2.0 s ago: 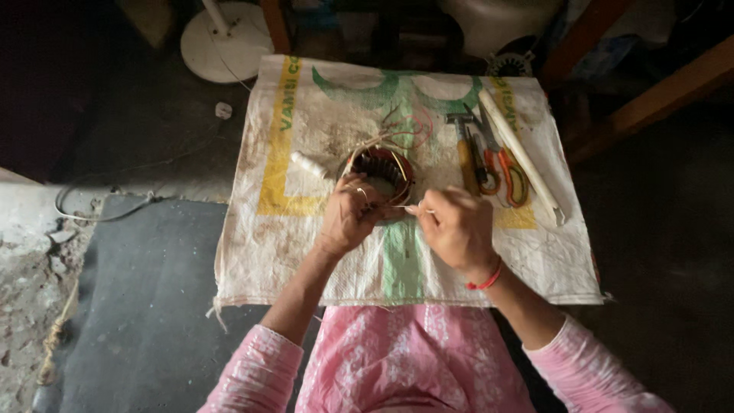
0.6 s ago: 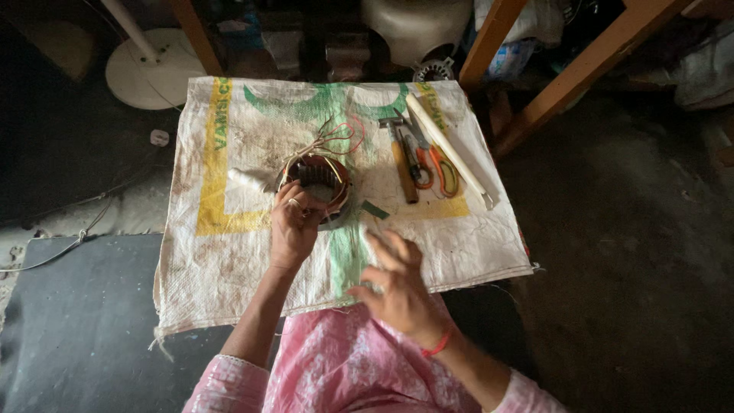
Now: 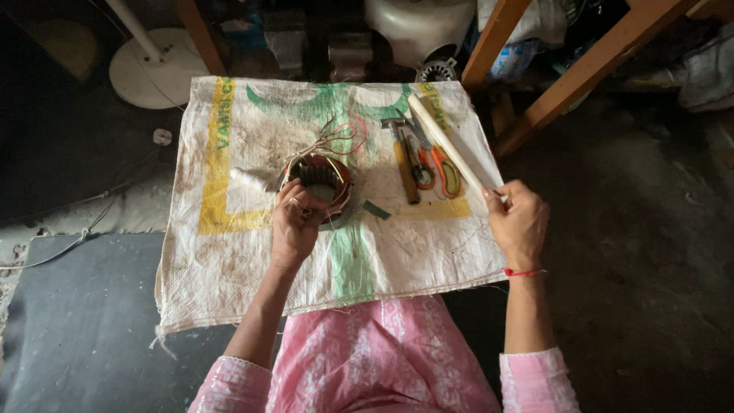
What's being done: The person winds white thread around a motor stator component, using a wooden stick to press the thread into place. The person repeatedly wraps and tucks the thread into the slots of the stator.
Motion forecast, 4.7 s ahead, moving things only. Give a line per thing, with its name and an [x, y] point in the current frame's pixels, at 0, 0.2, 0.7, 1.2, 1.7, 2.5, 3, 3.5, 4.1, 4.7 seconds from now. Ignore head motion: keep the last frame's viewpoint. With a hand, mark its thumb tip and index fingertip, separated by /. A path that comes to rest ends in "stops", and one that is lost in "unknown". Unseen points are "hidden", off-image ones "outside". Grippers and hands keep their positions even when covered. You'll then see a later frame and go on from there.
white thread strand: hidden hidden hidden [347, 201] [342, 209] [377, 221] [359, 226] [358, 229] [350, 224] [351, 222]
left hand: [323, 208]/[319, 209] [324, 210]/[320, 208] [329, 206]/[321, 203] [330, 206]/[331, 204] [335, 206]/[335, 207] [328, 205]/[330, 203] stops
right hand: [485, 195]/[489, 197] [444, 198]/[446, 193] [443, 200]/[444, 198] [360, 197]/[361, 196] [355, 194]/[350, 190] [393, 207]/[396, 213] [371, 228]/[374, 228] [365, 231]/[368, 230] [359, 224]/[360, 222] [357, 224]/[362, 234]

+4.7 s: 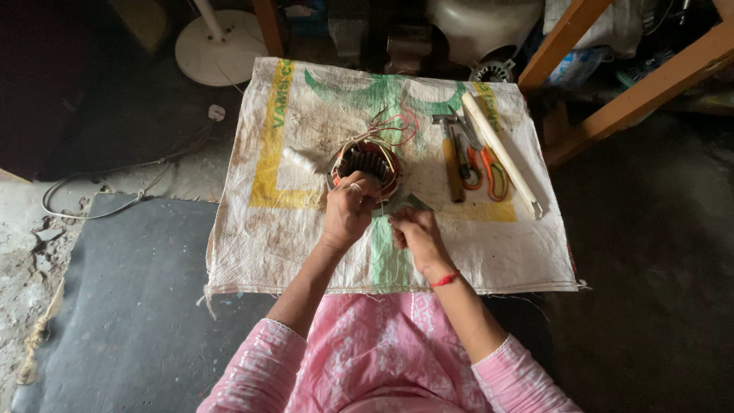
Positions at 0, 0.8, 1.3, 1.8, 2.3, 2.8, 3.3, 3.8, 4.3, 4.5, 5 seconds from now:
white thread strand: [387, 215] [384, 207] [383, 206] [381, 199] [374, 178] [377, 188] [377, 195] [377, 199] [380, 200] [382, 155] [543, 179]
right hand: [392, 217]/[396, 227] [390, 208]/[389, 201] [386, 193]/[384, 160] [400, 207]/[378, 182] [396, 201]/[381, 187] [382, 179]/[369, 178] [374, 178]/[367, 171] [384, 176]/[374, 177] [368, 171]/[372, 170] [375, 140]/[384, 143] [704, 153]/[700, 159]

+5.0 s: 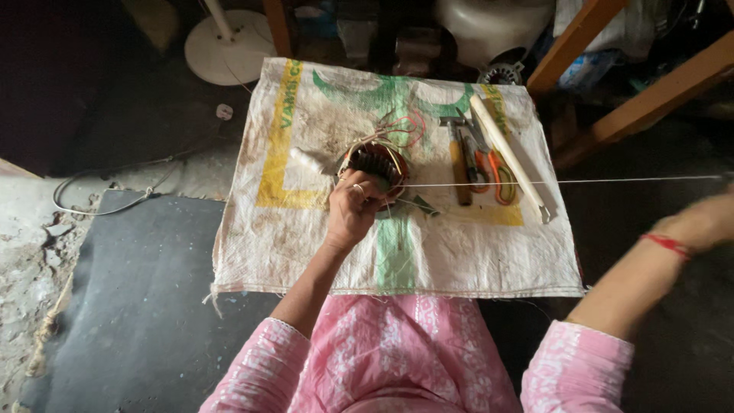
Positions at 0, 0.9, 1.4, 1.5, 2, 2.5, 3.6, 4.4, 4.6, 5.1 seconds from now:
white thread strand: [550, 182] [409, 203] [463, 201] [475, 202] [546, 196] [487, 181] [537, 163] [396, 212] [394, 211] [449, 193]
right hand: [716, 159]/[712, 165] [431, 197]/[435, 203] [513, 183]/[520, 185] [505, 165]/[519, 164] [666, 167]/[679, 175] [518, 145]/[519, 148] [641, 141]/[652, 142] [399, 221]/[405, 222] [397, 222]/[398, 218] [505, 223]/[509, 219]

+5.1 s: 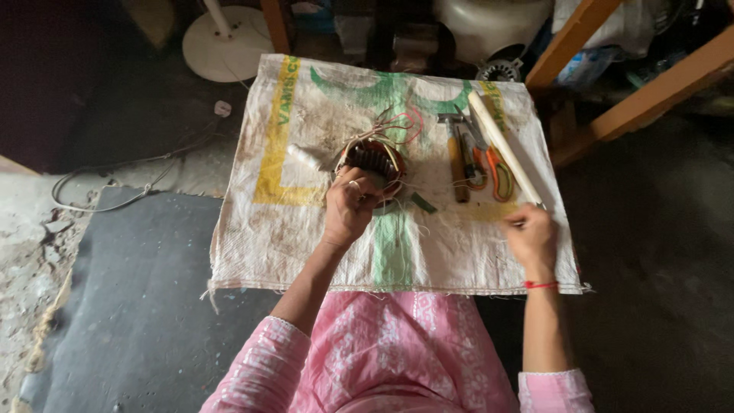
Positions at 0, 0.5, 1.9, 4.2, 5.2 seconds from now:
white thread strand: [447, 190] [401, 201] [391, 222] [617, 263] [503, 246]
right hand: [503, 220]/[507, 217] [403, 203]/[410, 213] [396, 222]/[390, 223] [661, 145]/[650, 134] [506, 250]/[516, 244]

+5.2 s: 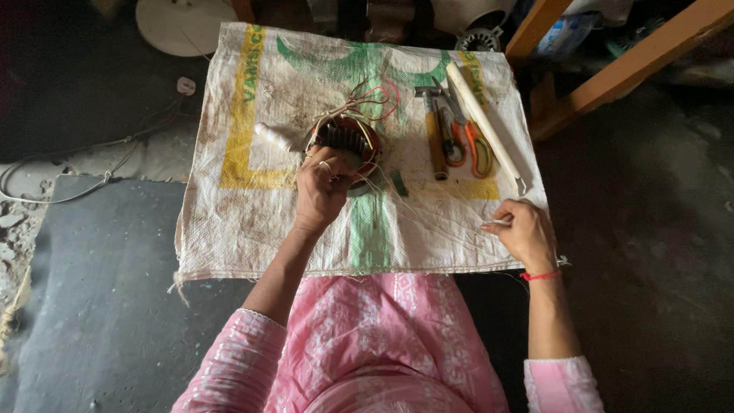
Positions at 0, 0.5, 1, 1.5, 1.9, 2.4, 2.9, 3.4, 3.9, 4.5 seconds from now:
white thread strand: [484, 223] [462, 165] [483, 155] [510, 142] [394, 166] [408, 181] [485, 161] [379, 174] [387, 176] [428, 167]
right hand: [487, 226]/[496, 220] [488, 157]/[488, 163] unknown

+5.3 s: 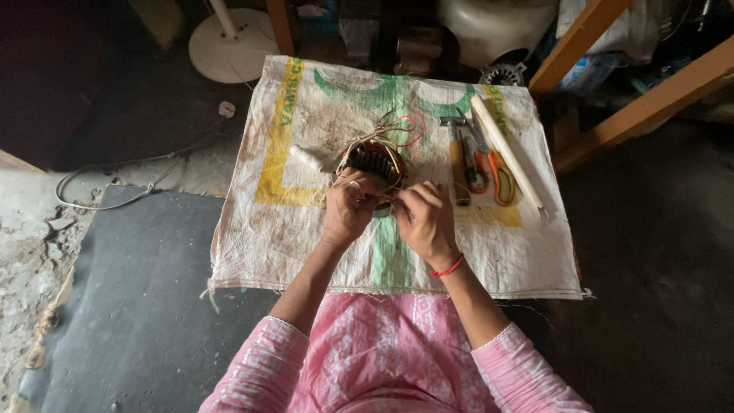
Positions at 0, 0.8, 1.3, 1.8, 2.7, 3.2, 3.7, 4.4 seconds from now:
white thread strand: [390, 200] [390, 199] [400, 201] [399, 216] [400, 208] [392, 212] [411, 244] [395, 211]
right hand: [398, 202]/[399, 197] [400, 206]/[403, 207] [416, 208]/[415, 211] [385, 250]/[394, 243] [411, 225]/[409, 214] [401, 236]/[396, 235] [446, 274]/[430, 276] [398, 223]/[405, 205]

